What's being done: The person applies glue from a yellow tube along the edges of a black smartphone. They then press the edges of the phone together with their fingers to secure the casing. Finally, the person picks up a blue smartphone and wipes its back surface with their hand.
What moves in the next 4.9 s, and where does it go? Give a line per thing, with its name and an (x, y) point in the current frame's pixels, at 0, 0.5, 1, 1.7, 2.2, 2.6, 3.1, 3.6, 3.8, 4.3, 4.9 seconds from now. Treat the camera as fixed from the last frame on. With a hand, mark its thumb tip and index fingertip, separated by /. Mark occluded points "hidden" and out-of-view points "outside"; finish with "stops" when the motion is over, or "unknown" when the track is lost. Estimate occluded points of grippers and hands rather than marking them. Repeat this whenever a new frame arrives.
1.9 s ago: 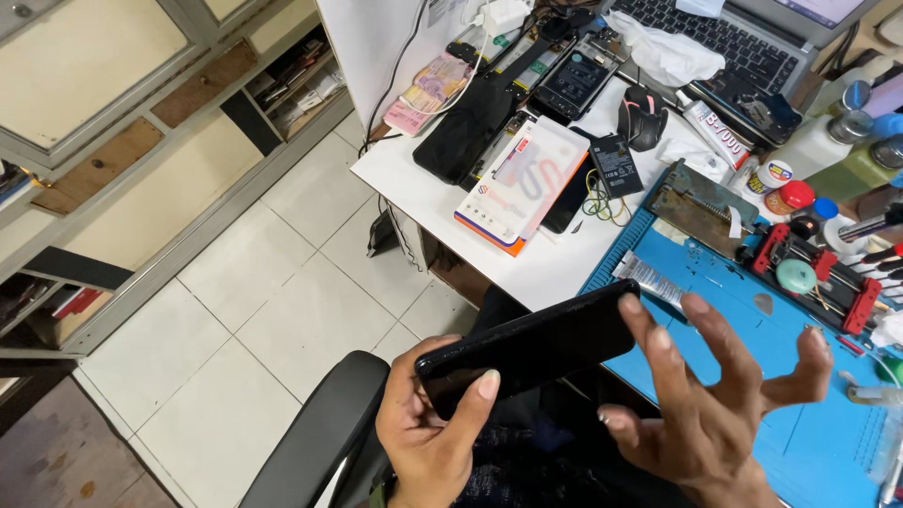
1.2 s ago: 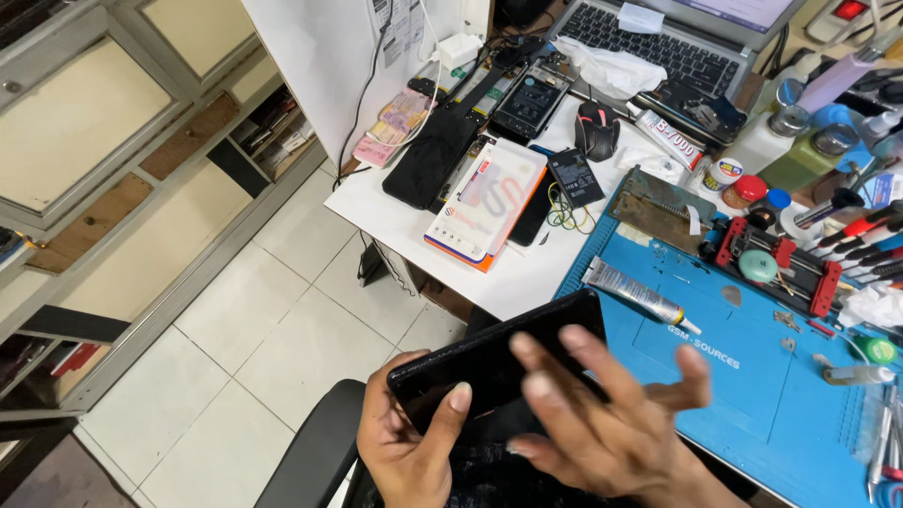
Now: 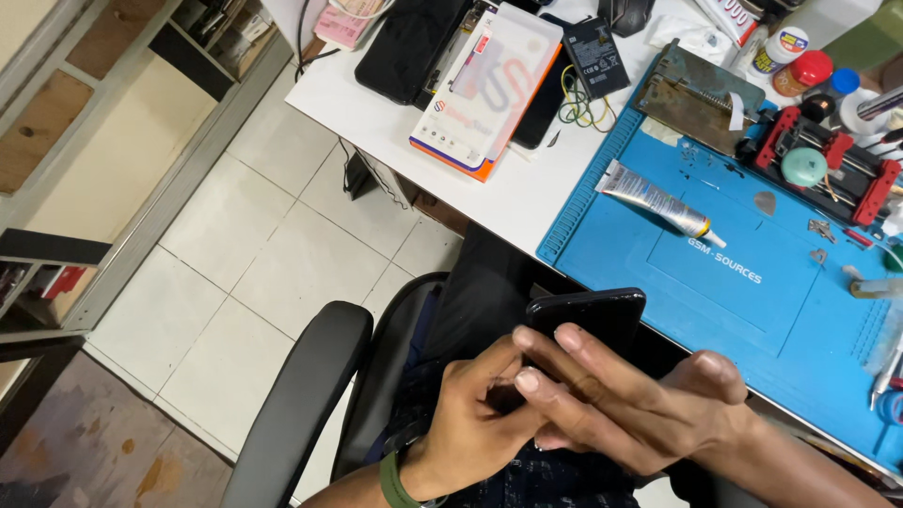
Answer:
smartphone with black screen and blue back: (576, 336) (582, 354) (582, 354) (592, 365) (601, 371) (596, 373) (563, 356) (526, 255) (527, 219) (535, 194) (579, 264)
left hand: (551, 387)/(541, 389) (567, 392)/(556, 342) (568, 392)/(563, 349) (577, 404)/(567, 356) (586, 412)/(577, 368) (586, 406)/(576, 367) (560, 388)/(554, 336) (528, 282)/(509, 221) (529, 234)/(515, 201) (536, 214)/(511, 196) (574, 271)/(579, 229)
right hand: (541, 437)/(527, 374) (588, 437)/(636, 381) (570, 443)/(609, 392) (609, 471)/(659, 443) (597, 432)/(602, 351) (676, 432)/(678, 353) (783, 374)/(833, 266) (645, 439)/(621, 311) (629, 429)/(648, 325) (543, 421)/(551, 389) (684, 227)/(703, 215)

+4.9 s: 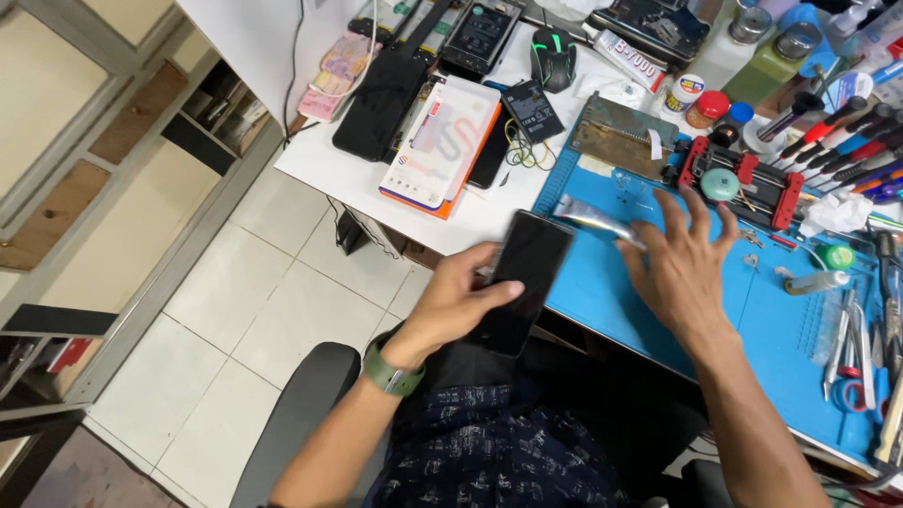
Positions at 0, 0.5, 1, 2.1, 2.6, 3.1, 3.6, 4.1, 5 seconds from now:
smartphone with black screen and blue back: (522, 282) (618, 276) (590, 280) hidden (387, 368) (358, 366) (287, 377) (254, 383) (234, 386)
silver glue tube with yellow collar: (598, 222) (686, 197) (559, 203) (524, 231) stops
left hand: (522, 290)/(526, 255) (624, 280)/(647, 245) (516, 306)/(523, 294) (655, 270)/(669, 234) (401, 367)/(426, 335) (379, 365)/(374, 337) (306, 359)/(298, 350) (274, 363)/(268, 358) (253, 362)/(247, 351)
right hand: (625, 249)/(639, 236) (712, 236)/(719, 225) (609, 213)/(609, 183) unknown

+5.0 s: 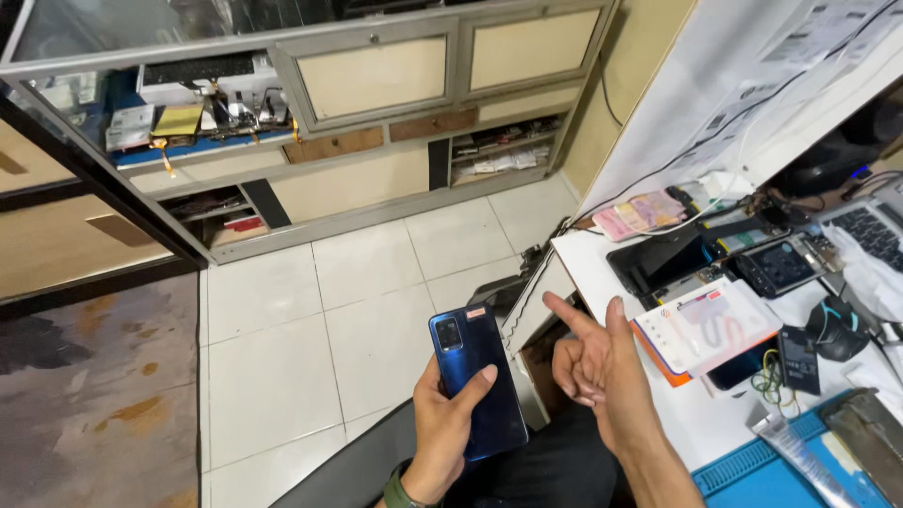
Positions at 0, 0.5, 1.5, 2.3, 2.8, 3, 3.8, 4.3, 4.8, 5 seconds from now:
smartphone with black screen and blue back: (478, 382) (571, 418) (653, 474) (646, 462) (666, 461) (722, 494) outside outside outside outside
left hand: (493, 373)/(483, 359) (593, 427)/(584, 377) outside/(663, 447) (633, 440)/(644, 408) (654, 444)/(660, 412) (709, 474)/(716, 435) outside/(727, 506) outside outside/(737, 494) outside/(668, 423)
right hand: (620, 306)/(543, 305) (599, 393)/(608, 337) (704, 434)/(693, 383) (782, 460)/(790, 404) outside outside outside/(854, 491) outside outside outside

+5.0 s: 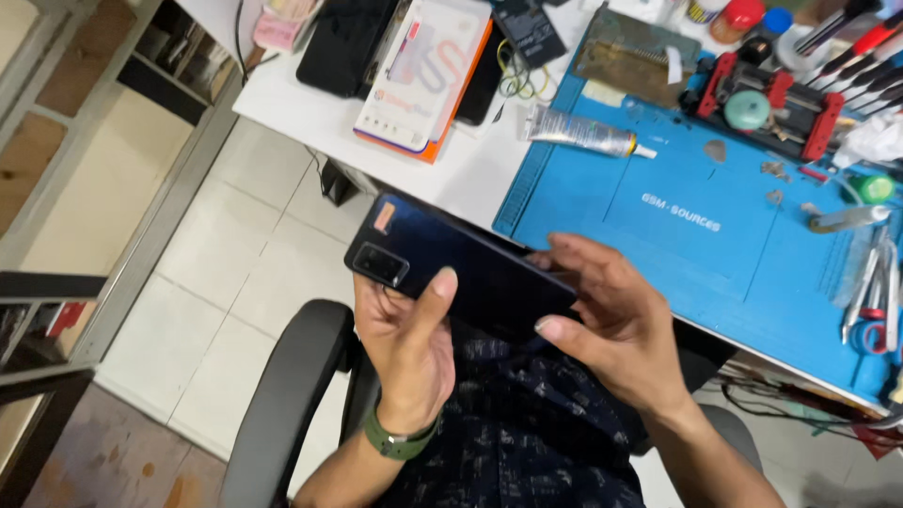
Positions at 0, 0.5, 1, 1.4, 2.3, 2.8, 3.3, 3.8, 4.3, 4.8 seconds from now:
smartphone with black screen and blue back: (463, 271) (535, 349) (492, 262) (500, 283) (409, 238) (509, 320) (552, 350) (409, 274) (466, 275) (662, 223)
left hand: (453, 275)/(389, 217) (522, 375)/(514, 331) (413, 268)/(470, 222) (503, 325)/(502, 289) (429, 280)/(416, 247) (505, 370)/(506, 357) (547, 398)/(544, 362) (424, 309)/(354, 252) (488, 294)/(441, 244) (606, 224)/(571, 226)
right hand: (547, 317)/(560, 236) (538, 329)/(550, 252) (502, 375)/(510, 366) (534, 300)/(569, 209) (463, 309)/(509, 197) (531, 336)/(600, 232) (569, 332)/(592, 291) (483, 332)/(541, 269) (545, 309)/(563, 270) (699, 237)/(715, 221)

